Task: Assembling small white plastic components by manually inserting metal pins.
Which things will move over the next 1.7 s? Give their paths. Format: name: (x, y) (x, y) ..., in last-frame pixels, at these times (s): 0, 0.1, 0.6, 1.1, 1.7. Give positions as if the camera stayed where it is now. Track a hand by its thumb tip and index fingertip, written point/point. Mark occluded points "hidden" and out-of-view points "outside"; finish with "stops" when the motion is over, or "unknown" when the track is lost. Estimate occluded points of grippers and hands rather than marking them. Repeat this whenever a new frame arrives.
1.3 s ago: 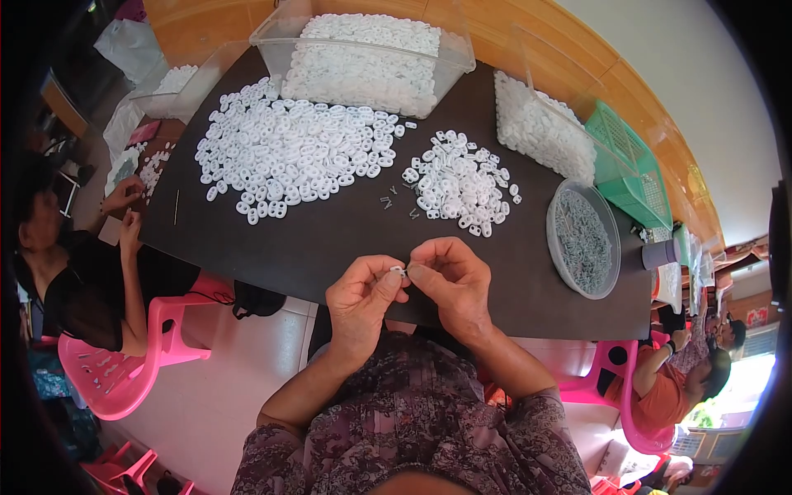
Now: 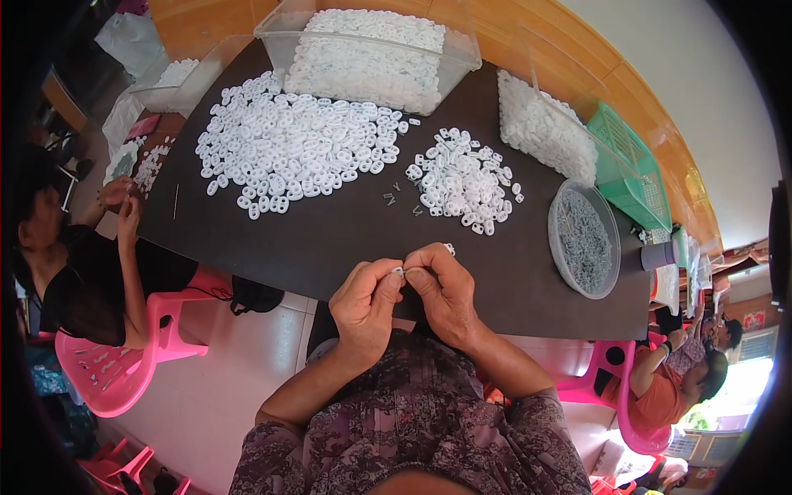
right hand: (411, 270)/(410, 268) (409, 272)/(409, 268) (411, 271)/(409, 265) (406, 269)/(408, 269) (502, 238)/(505, 229)

